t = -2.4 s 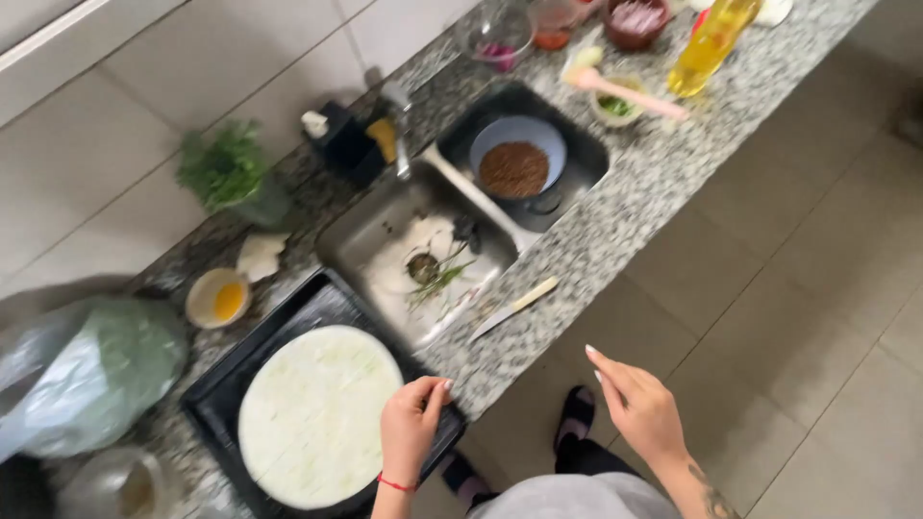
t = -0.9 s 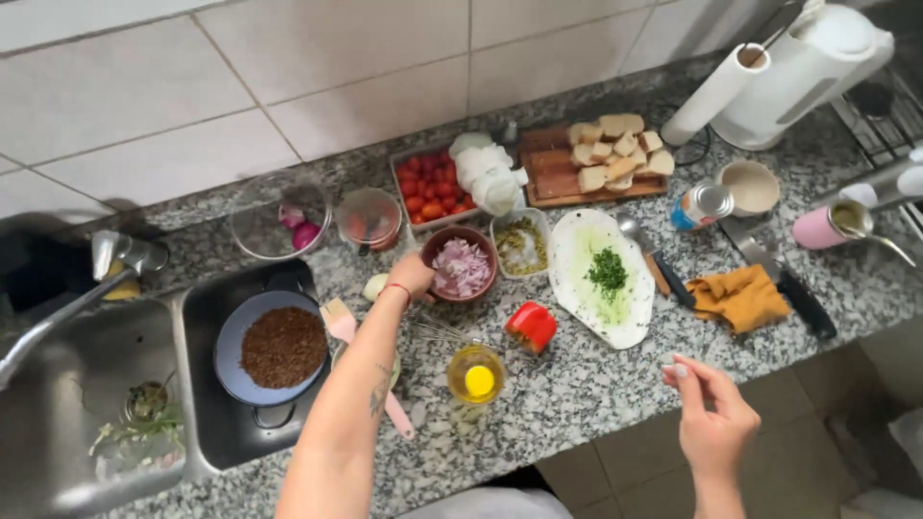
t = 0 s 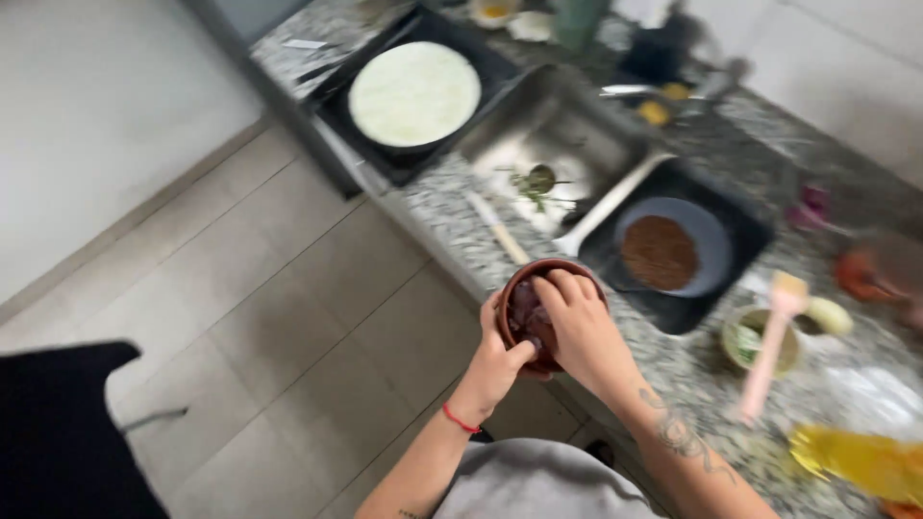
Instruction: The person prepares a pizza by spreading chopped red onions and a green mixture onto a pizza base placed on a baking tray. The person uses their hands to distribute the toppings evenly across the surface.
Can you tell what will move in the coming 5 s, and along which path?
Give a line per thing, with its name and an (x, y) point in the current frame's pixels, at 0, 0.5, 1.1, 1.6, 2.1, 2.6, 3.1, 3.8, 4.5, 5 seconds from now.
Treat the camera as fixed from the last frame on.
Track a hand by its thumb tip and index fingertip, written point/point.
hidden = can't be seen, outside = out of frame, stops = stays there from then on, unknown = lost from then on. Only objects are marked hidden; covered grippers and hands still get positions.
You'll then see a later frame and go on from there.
brown clay bowl of chopped red onion: (551, 314) (221, 222) outside outside outside outside stops
left hand: (538, 346)/(511, 292) (333, 289)/(319, 265) (254, 92)/(258, 86) (236, 19)/(256, 6) outside (248, 15)/(277, 3) (249, 7)/outside (248, 8)/outside stops
right hand: (545, 326)/(539, 281) (341, 278)/(319, 265) (291, 95)/(291, 83) (265, 42)/(270, 17) (284, 15)/(282, 7) (279, 41)/(276, 5) (282, 2)/outside outside (280, 19)/(279, 14) outside

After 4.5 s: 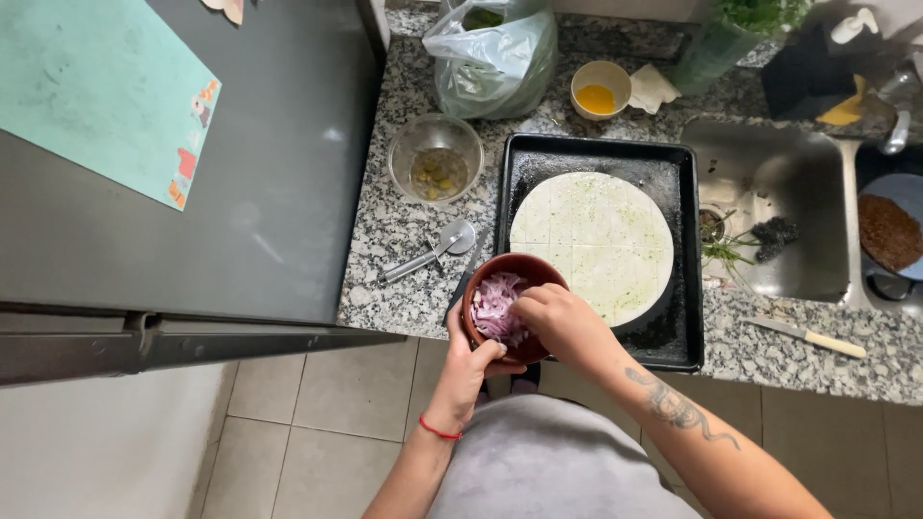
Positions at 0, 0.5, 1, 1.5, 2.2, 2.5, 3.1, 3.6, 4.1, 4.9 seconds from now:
brown clay bowl of chopped red onion: (515, 306) (514, 309) (500, 328) (508, 318) (477, 329) (472, 330) (473, 331) (470, 333) (470, 333) (492, 311)
left hand: (502, 346)/(472, 294) (502, 347)/(470, 294) (489, 366)/(466, 320) (495, 355)/(470, 309) (469, 364)/(441, 323) (464, 365)/(436, 326) (463, 367)/(438, 327) (461, 368)/(437, 329) (460, 369)/(434, 333) (483, 346)/(451, 306)
right hand: (522, 317)/(517, 313) (534, 301)/(524, 291) (514, 348)/(512, 341) (531, 315)/(524, 304) (559, 301)/(555, 299) (568, 294)/(561, 293) (559, 280)/(558, 285) (564, 265)/(555, 266) (562, 258)/(556, 255) (522, 286)/(513, 279)

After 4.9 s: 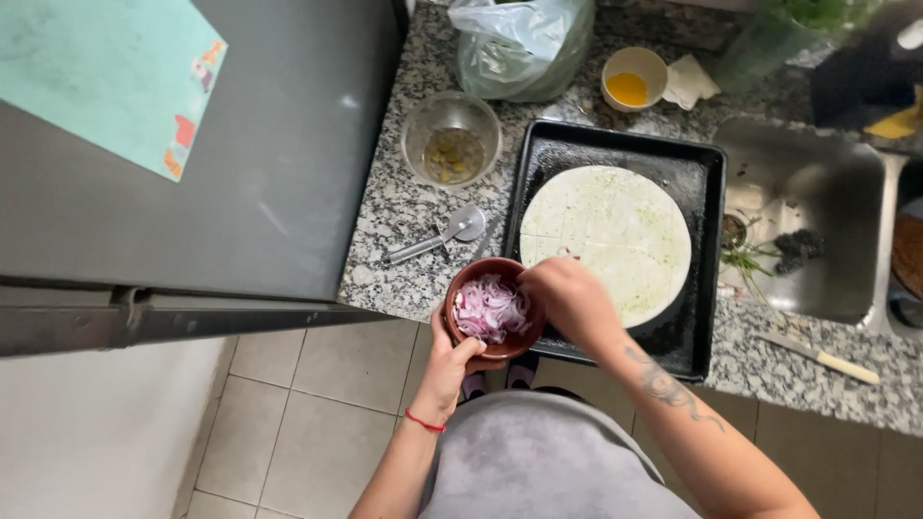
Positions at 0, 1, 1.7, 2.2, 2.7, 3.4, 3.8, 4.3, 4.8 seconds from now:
brown clay bowl of chopped red onion: (495, 307) (511, 293) (473, 294) (477, 293) (478, 288) (483, 287) (487, 291) (481, 294) (488, 286)
left hand: (483, 343)/(453, 298) (495, 324)/(474, 282) (463, 328)/(438, 288) (465, 324)/(442, 286) (467, 319)/(443, 284) (471, 317)/(448, 278) (474, 321)/(451, 282) (469, 325)/(446, 286) (477, 320)/(454, 283)
right hand: (527, 284)/(519, 276) (576, 246)/(578, 235) (572, 212)/(568, 202) (578, 196)/(574, 192) (584, 179)/(576, 172) (588, 198)/(585, 186) (578, 238)/(568, 217) (589, 192)/(597, 189) (558, 225)/(559, 217)

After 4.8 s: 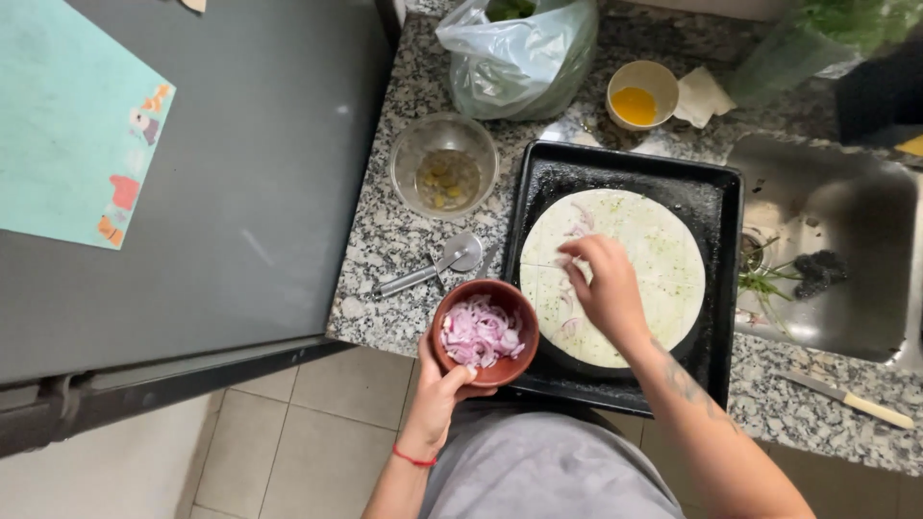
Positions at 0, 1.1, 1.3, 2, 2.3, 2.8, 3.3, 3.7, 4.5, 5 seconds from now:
brown clay bowl of chopped red onion: (485, 332) (503, 326) (492, 331) (475, 342) (476, 343) (481, 339) (487, 340) (503, 331) (493, 336) (492, 336)
left hand: (471, 371)/(448, 326) (488, 362)/(464, 316) (477, 369)/(453, 321) (461, 381)/(437, 333) (460, 381)/(437, 335) (467, 375)/(443, 328) (474, 375)/(449, 329) (487, 370)/(463, 321) (478, 371)/(453, 327) (478, 371)/(452, 326)
right hand: (560, 264)/(562, 255) (569, 296)/(570, 286) (592, 268)/(596, 259) (584, 259)/(573, 258) (591, 260)/(584, 253) (582, 306)/(580, 301) (579, 317)/(569, 296) (516, 356)/(517, 338) (579, 342)/(572, 339) (583, 330)/(575, 319)

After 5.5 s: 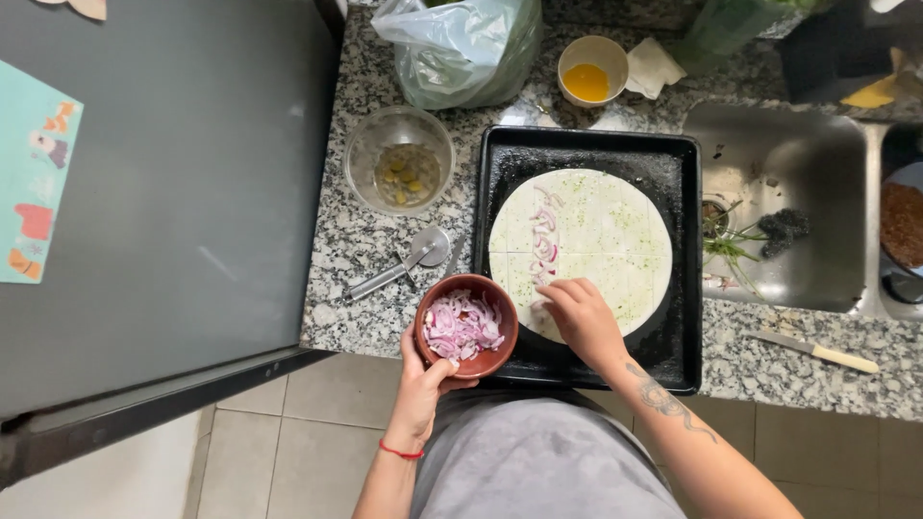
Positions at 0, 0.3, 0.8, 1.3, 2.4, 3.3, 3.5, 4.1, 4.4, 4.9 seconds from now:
brown clay bowl of chopped red onion: (466, 326) (485, 322) (472, 328) (469, 330) (467, 334) (487, 318) (499, 319) (512, 316) (519, 302) (494, 307)
left hand: (454, 364)/(424, 321) (472, 362)/(447, 314) (461, 365)/(434, 320) (456, 369)/(429, 324) (454, 374)/(426, 327) (471, 359)/(446, 310) (485, 359)/(459, 304) (494, 356)/(472, 299) (501, 340)/(480, 286) (477, 345)/(453, 295)
right hand: (546, 305)/(539, 289) (477, 340)/(472, 322) (507, 325)/(504, 322) (548, 296)/(545, 290) (563, 276)/(557, 277) (518, 309)/(506, 292) (509, 319)/(495, 296) (500, 324)/(502, 319) (522, 290)/(522, 283) (622, 186)/(628, 182)

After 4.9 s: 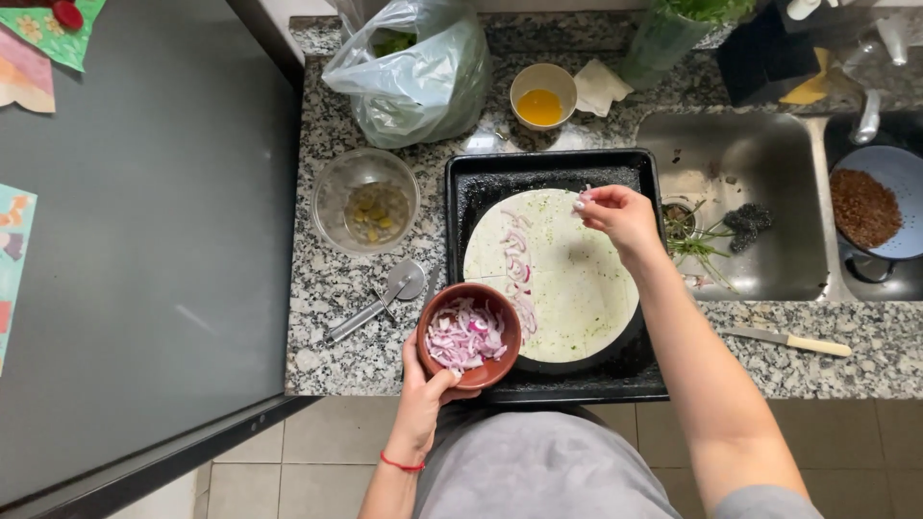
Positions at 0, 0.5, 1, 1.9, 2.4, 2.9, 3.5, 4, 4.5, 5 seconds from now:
brown clay bowl of chopped red onion: (469, 334) (455, 342) (456, 339) (458, 342) (458, 342) (458, 344) (494, 324) (525, 321) (513, 306) (463, 332)
left hand: (455, 376)/(428, 328) (443, 381)/(415, 337) (442, 378)/(415, 336) (445, 381)/(418, 336) (445, 383)/(419, 337) (446, 384)/(418, 336) (479, 366)/(451, 310) (506, 361)/(481, 303) (493, 341)/(469, 286) (441, 371)/(426, 314)
right hand: (576, 203)/(582, 199) (572, 207)/(577, 205) (581, 205)/(577, 202) (589, 243)/(582, 229) (579, 255)/(579, 236) (566, 233)/(580, 203) (529, 307)/(520, 296) (497, 342)/(491, 326) (586, 274)/(592, 256) (591, 274)/(588, 267)

